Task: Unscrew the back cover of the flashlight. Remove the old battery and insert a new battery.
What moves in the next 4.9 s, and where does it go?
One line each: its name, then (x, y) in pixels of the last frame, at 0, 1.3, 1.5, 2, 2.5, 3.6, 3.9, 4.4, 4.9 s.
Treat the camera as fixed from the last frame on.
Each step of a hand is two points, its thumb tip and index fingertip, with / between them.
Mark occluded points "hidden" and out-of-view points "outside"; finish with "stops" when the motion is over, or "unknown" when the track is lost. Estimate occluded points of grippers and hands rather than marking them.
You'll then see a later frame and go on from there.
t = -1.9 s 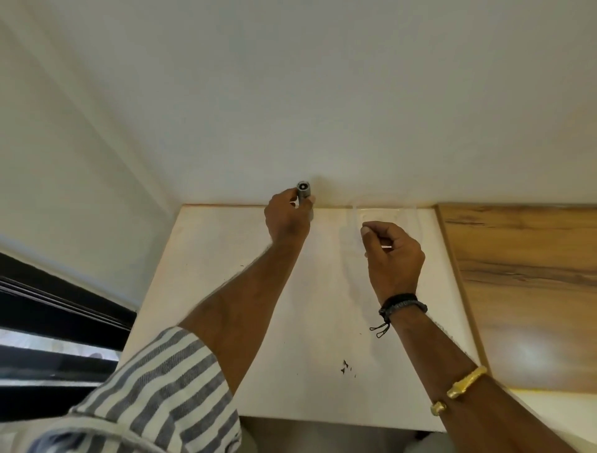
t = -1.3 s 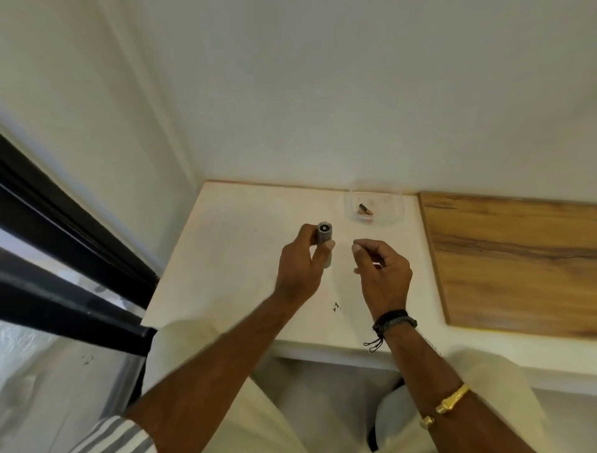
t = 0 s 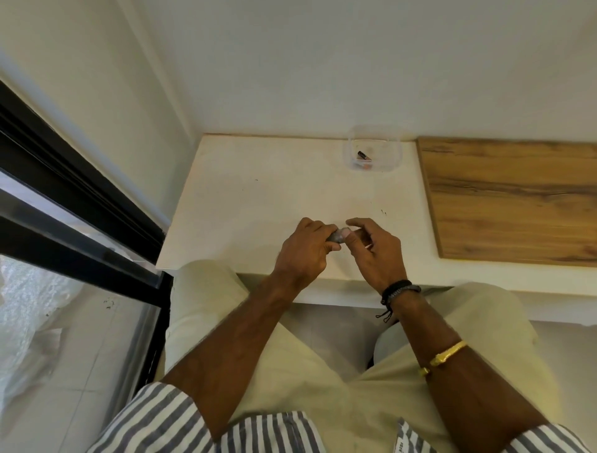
silver flashlight end cap: (344, 234) (345, 238) (347, 237) (347, 240) (347, 239) (348, 241) (344, 241) (360, 229) (385, 220)
right hand: (346, 229)/(346, 227) (344, 238)/(345, 232) (342, 244)/(343, 226) (346, 246)/(343, 230) (346, 245)/(344, 232) (347, 247)/(345, 233) (345, 236)/(347, 231) (358, 236)/(362, 220) (381, 221)/(388, 216)

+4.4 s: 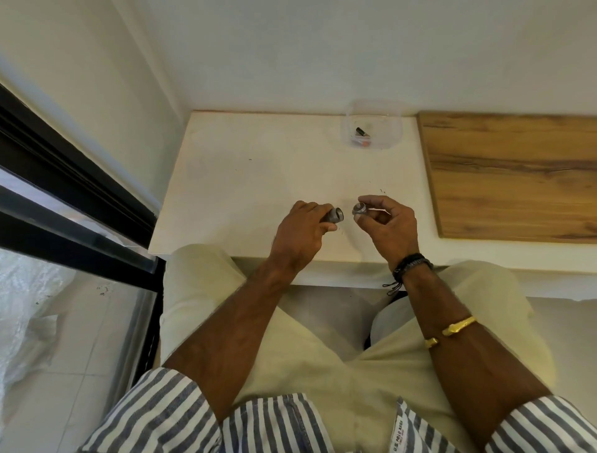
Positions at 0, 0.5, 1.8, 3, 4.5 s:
silver flashlight body: (331, 216) (328, 211) (339, 210) (314, 184) (312, 184)
silver flashlight end cap: (359, 209) (385, 200) stops
black battery holder: hidden hidden (353, 216) (357, 199) (336, 223)
left hand: (330, 219)/(329, 209) (329, 213)/(332, 202) (330, 210)/(339, 201) (312, 186)/(308, 169) (341, 227)/(342, 216)
right hand: (358, 217)/(361, 200) (381, 201)/(388, 196) (359, 219)/(354, 215) (367, 203)/(366, 203) (347, 223)/(349, 221)

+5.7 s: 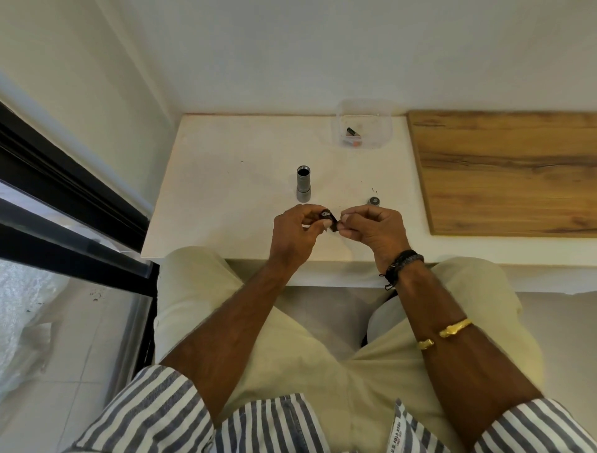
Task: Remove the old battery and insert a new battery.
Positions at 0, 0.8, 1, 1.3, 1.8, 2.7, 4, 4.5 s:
black battery holder: (329, 219) (317, 218) (319, 218) (321, 219) (320, 229) (320, 227) (319, 221) (326, 227)
copper-colored battery: hidden (317, 214) (319, 215) (323, 219) (325, 227) (326, 224) (386, 201) (387, 201)
copper-colored battery: hidden hidden hidden hidden hidden hidden (320, 222) (330, 230)
left hand: (326, 219)/(326, 211) (310, 214)/(319, 208) (315, 215)/(323, 205) (316, 215)/(324, 210) (317, 222)/(320, 221) (315, 219)/(319, 218) (314, 220)/(323, 213) (321, 226)/(324, 214)
right hand: (345, 220)/(343, 215) (385, 206)/(385, 201) (380, 206)/(384, 201) (359, 207)/(357, 200) (331, 236)/(325, 225) (333, 231)/(328, 226) (389, 206)/(394, 200) (333, 223)/(332, 220)

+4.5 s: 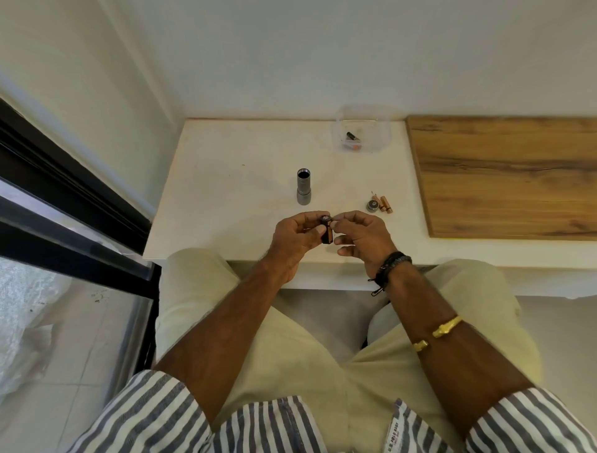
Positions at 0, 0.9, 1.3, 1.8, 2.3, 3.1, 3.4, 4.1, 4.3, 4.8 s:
black battery holder: (326, 230) (334, 232) (329, 228) (321, 221) (319, 218) (324, 215) (320, 213) (317, 209) (316, 207) (320, 214)
copper-colored battery: (329, 232) (338, 232) (334, 228) (357, 207) (397, 203) (392, 204) stops
black battery: (351, 135) (351, 135) (351, 135) (351, 135) (351, 135) (351, 135) (351, 135) (352, 132) (354, 124) (347, 199)
left hand: (321, 228)/(323, 217) (330, 231)/(332, 218) (327, 226)/(326, 214) (315, 221)/(315, 215) (312, 220)/(313, 214) (316, 217)/(320, 209) (311, 214)/(315, 207) (307, 210)/(312, 201) (307, 208)/(312, 201) (314, 215)/(317, 207)
right hand: (332, 225)/(332, 222) (342, 232)/(339, 226) (334, 223)/(335, 222) (368, 208)/(368, 203) (398, 211)/(403, 207) (387, 189)/(390, 181) (365, 139)/(362, 134) (355, 136)/(358, 128) (351, 130)/(353, 118) (346, 210)/(347, 194)

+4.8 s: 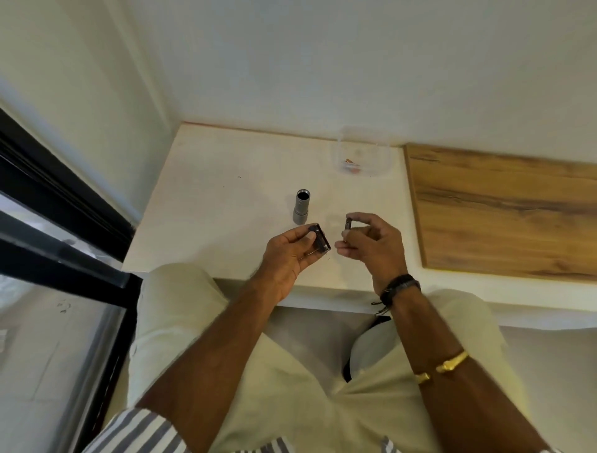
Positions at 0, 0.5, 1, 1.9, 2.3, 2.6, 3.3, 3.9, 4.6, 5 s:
black battery holder: (319, 237) (323, 246) (329, 253) (332, 261) (334, 260) (325, 249) (322, 241) (316, 238) (314, 235) (318, 243)
black battery: (348, 224) (344, 240) (342, 247) (336, 259) (336, 256) (327, 247) (323, 241) (317, 240) (317, 236) hidden
copper and black battery: (351, 163) (351, 163) (351, 163) (351, 163) (351, 163) (351, 163) (351, 163) (350, 162) (352, 164) (339, 234)
left hand: (313, 238)/(317, 230) (318, 245)/(321, 239) (323, 250)/(326, 242) (328, 254)/(330, 247) (328, 254)/(332, 247) (320, 246)/(324, 240) (316, 237)/(321, 233) (308, 233)/(314, 229) (308, 235)/(315, 224) (315, 242)/(318, 232)
right hand: (347, 236)/(348, 219) (350, 243)/(344, 236) (358, 245)/(349, 240) (343, 252)/(339, 245) (343, 255)/(341, 246) (337, 257)/(334, 249) (368, 181)/(365, 176) (357, 155)/(356, 155) (353, 169)/(348, 162) (347, 237)/(347, 230)

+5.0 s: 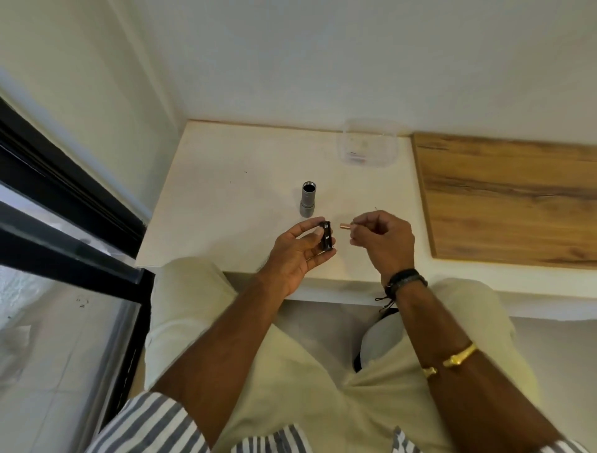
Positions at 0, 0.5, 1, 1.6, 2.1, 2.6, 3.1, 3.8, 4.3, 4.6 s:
black battery holder: (326, 235) (328, 241) (332, 246) (324, 240) (322, 236) (317, 230) (316, 227) (320, 231) (325, 238) (326, 239)
copper and black battery: (346, 226) (342, 240) (338, 246) (328, 236) (325, 236) (320, 229) (317, 226) (321, 230) (327, 237) hidden
silver and orange battery: (356, 160) (356, 160) (356, 160) (356, 160) (356, 160) (356, 160) (356, 156) (350, 189) (338, 237) (335, 239)
left hand: (322, 234)/(324, 224) (326, 240)/(326, 229) (329, 244)/(328, 233) (321, 238)/(323, 229) (321, 233)/(323, 230) (311, 228)/(318, 225) (309, 225)/(317, 221) (314, 231)/(319, 222) (319, 236)/(324, 227) (321, 237)/(324, 228)
right hand: (354, 229)/(354, 222) (351, 235)/(354, 227) (342, 237)/(343, 232) (334, 243)/(332, 234) (367, 198)/(364, 192) (363, 144)/(363, 140) (357, 150)/(355, 148) (350, 186)/(350, 178) (349, 239)/(342, 230) (344, 241)/(337, 231)

